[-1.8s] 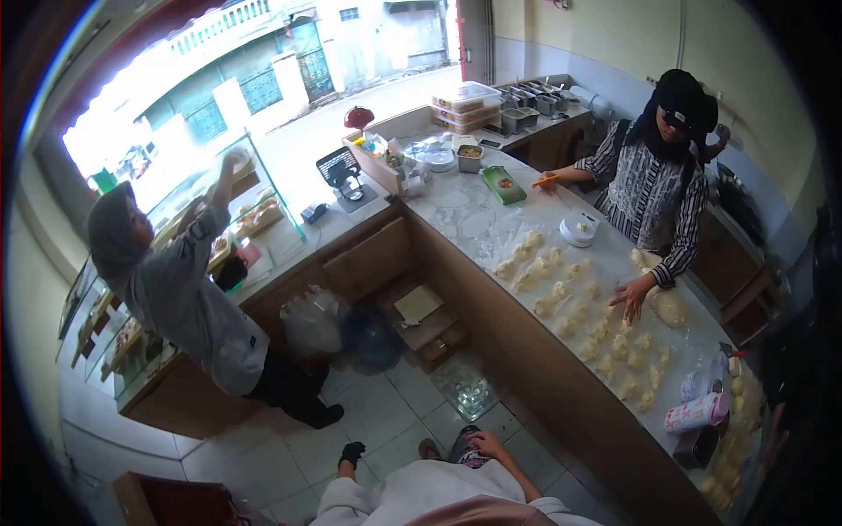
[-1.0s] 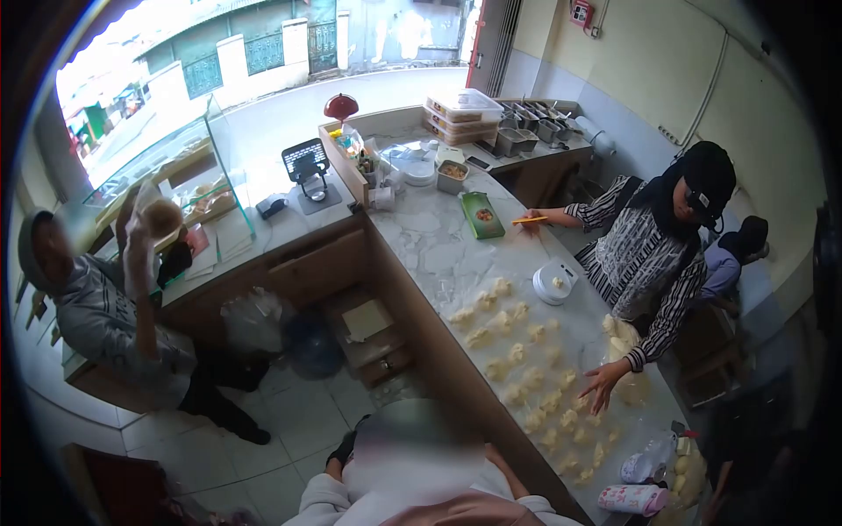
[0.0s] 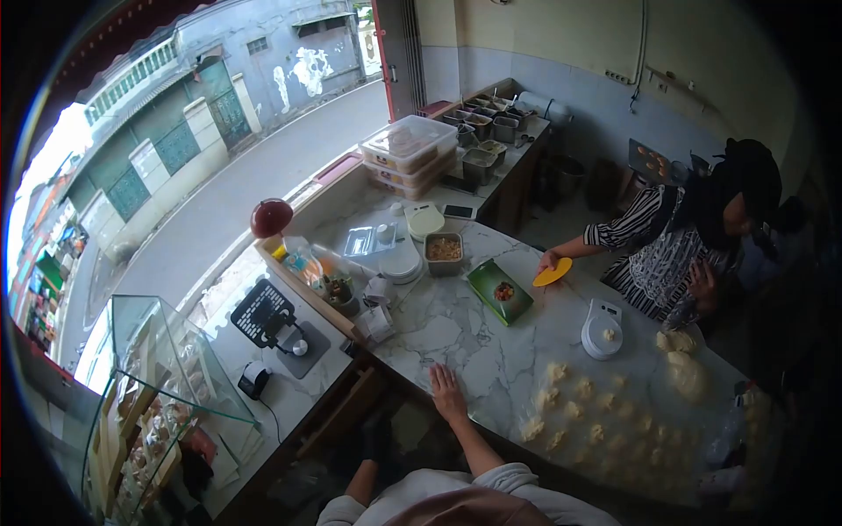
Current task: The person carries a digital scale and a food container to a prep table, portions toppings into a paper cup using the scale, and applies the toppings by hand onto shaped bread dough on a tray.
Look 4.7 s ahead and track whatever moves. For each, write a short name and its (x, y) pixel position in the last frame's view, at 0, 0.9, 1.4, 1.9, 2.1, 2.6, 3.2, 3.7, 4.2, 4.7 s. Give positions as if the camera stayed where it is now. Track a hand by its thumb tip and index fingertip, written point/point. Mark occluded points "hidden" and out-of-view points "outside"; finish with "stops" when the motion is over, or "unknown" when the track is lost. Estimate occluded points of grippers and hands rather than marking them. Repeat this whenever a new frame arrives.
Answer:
square metal container of toppings: (443, 252) (451, 254) (436, 286) (377, 441) (380, 436) hidden hidden hidden (358, 506) (475, 511)
white digital kitchen scale: (399, 258) (399, 258) (399, 258) (399, 258) (399, 258) (398, 259) (425, 296) (433, 316) (461, 480) outside
left hand: (388, 417)/(388, 409) (453, 271)/(453, 245) (444, 307)/(436, 283) (388, 461)/(378, 435) (386, 452)/(380, 431) (369, 466)/(352, 456) (371, 479)/(351, 465) (366, 498)/(347, 482) outside/(354, 512) outside/(461, 508)
right hand: (433, 389)/(433, 365) (435, 390)/(434, 368) (435, 391)/(434, 368) (430, 393)/(431, 368) (423, 369)/(428, 348) (394, 279)/(395, 261) (418, 314)/(433, 297) (424, 322)/(450, 322) (470, 493)/(477, 474) outside

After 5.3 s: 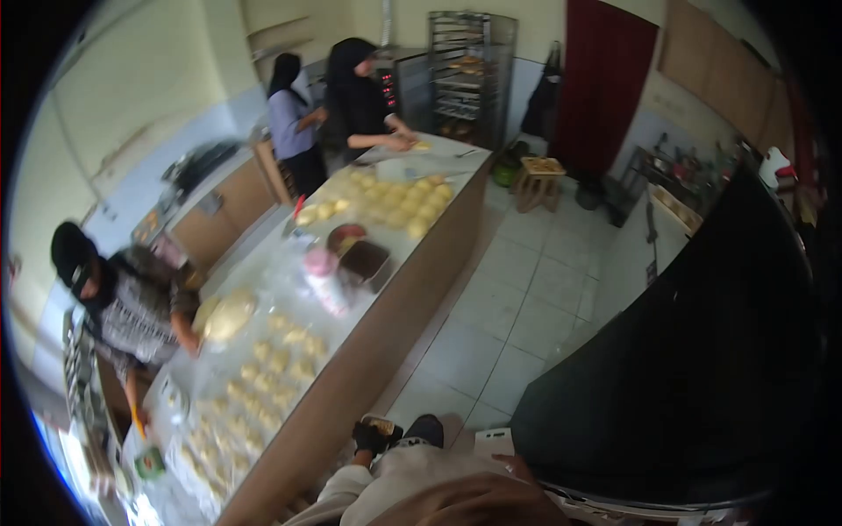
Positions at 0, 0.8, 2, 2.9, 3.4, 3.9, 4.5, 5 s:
square metal container of toppings: (380, 430) (448, 310) (560, 211) (656, 212) (666, 223) (678, 227) stops
white digital kitchen scale: (495, 446) (560, 332) (666, 270) (679, 271) (673, 264) (671, 262) (677, 256) (681, 257)
left hand: (387, 443)/(362, 431) (462, 314)/(444, 294) (569, 209)/(561, 203) (656, 210)/(661, 206) (664, 220)/(671, 218) (675, 222)/(682, 222) (675, 224)/(681, 221) (669, 206)/(671, 205)
right hand: (497, 448)/(500, 444) (560, 333)/(565, 338) (666, 270)/(669, 278) (698, 275)/(691, 286) (689, 264)/(686, 275) (686, 262)/(684, 270) (683, 261)/(689, 268) (690, 259)/(696, 266)

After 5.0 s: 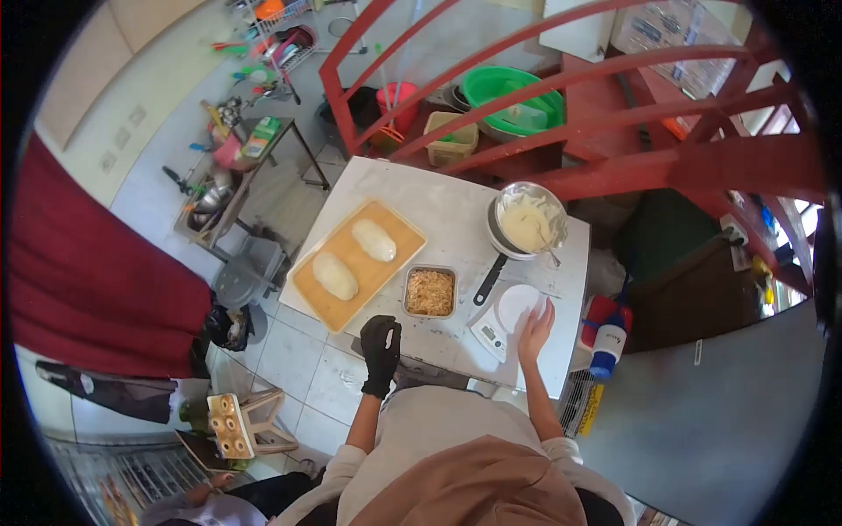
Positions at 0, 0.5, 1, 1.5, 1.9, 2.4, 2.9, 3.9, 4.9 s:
white paper cup: hidden hidden hidden hidden hidden hidden hidden outside (484, 487)
left hand: (396, 327)/(395, 323) (398, 338)/(398, 333) (454, 293)/(454, 261) (456, 292)/(458, 262) (456, 290)/(461, 262) unknown
right hand: (533, 309)/(547, 296) (536, 334)/(552, 319) (544, 428)/(566, 429) (404, 454)/(400, 452) (414, 453)/(414, 453) (393, 454)/(393, 453) (399, 454)/(402, 452) (397, 452)/(398, 450) (436, 521)/outside

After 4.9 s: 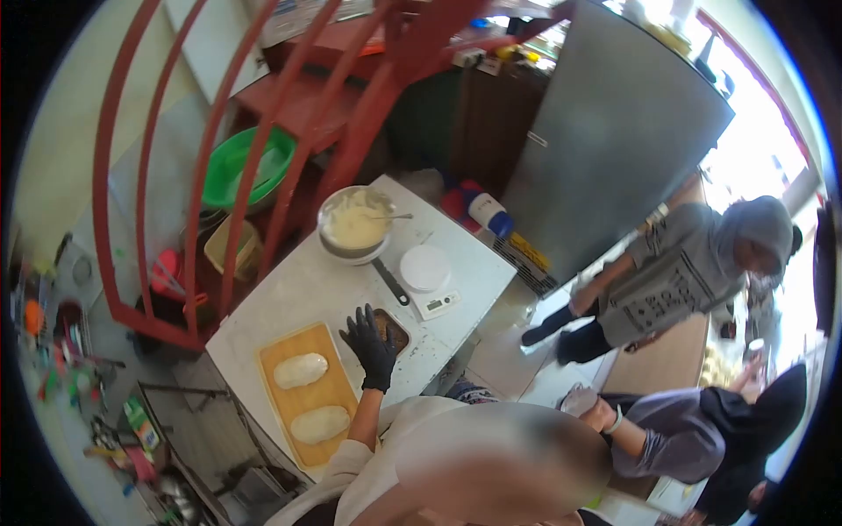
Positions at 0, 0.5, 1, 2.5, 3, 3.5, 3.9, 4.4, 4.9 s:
white paper cup: (568, 358) (549, 332) (439, 267) (413, 268) stops
left hand: (388, 323)/(366, 303) (376, 327)/(364, 313) (370, 321)/(352, 307) (404, 270)/(395, 255) (403, 265)/(397, 252) (404, 262)/(395, 253) (358, 338)/(343, 335) (364, 340)/(345, 336) (362, 344)/(345, 338)
right hand: (589, 404)/(602, 391) (561, 332)/(562, 317) (449, 238)/(449, 233) (446, 277)/(443, 253) (444, 292)/(442, 249) (454, 277)/(451, 254) (449, 250)/(446, 243) (459, 255)/(451, 256) (458, 256)/(451, 256)

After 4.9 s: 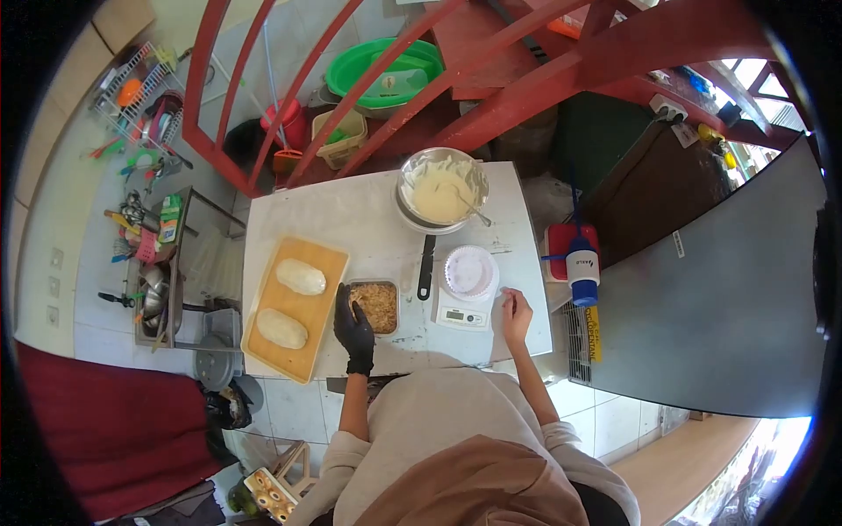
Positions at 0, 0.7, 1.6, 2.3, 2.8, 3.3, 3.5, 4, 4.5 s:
square metal container of toppings: (372, 306) (372, 306) (371, 307) (387, 320) stops
left hand: (356, 301)/(345, 285) (353, 302)/(342, 286) (348, 304)/(342, 288) (354, 320)/(352, 308) (354, 319)/(349, 305) (344, 337)/(343, 326) (340, 345)/(342, 337) stops
right hand: (512, 294)/(506, 289) (511, 295)/(506, 289) (383, 306)/(373, 296) (385, 335)/(369, 310) (385, 327)/(379, 323) (385, 325)/(375, 313) (386, 324)/(377, 312) (393, 307)/(388, 298) (470, 265)/(469, 255)

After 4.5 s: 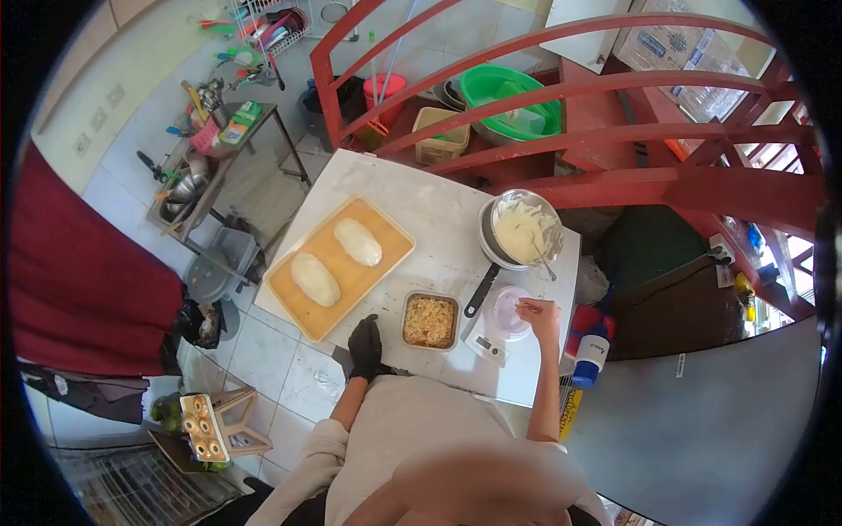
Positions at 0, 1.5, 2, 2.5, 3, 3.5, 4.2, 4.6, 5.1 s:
right hand: (520, 306)/(522, 297) (426, 333)/(424, 319) (428, 325)/(427, 319) (481, 304)/(479, 298) (531, 307)/(531, 301) (532, 303)/(532, 299) (531, 303)/(530, 296) (473, 324)/(468, 318) (439, 326)/(433, 322)

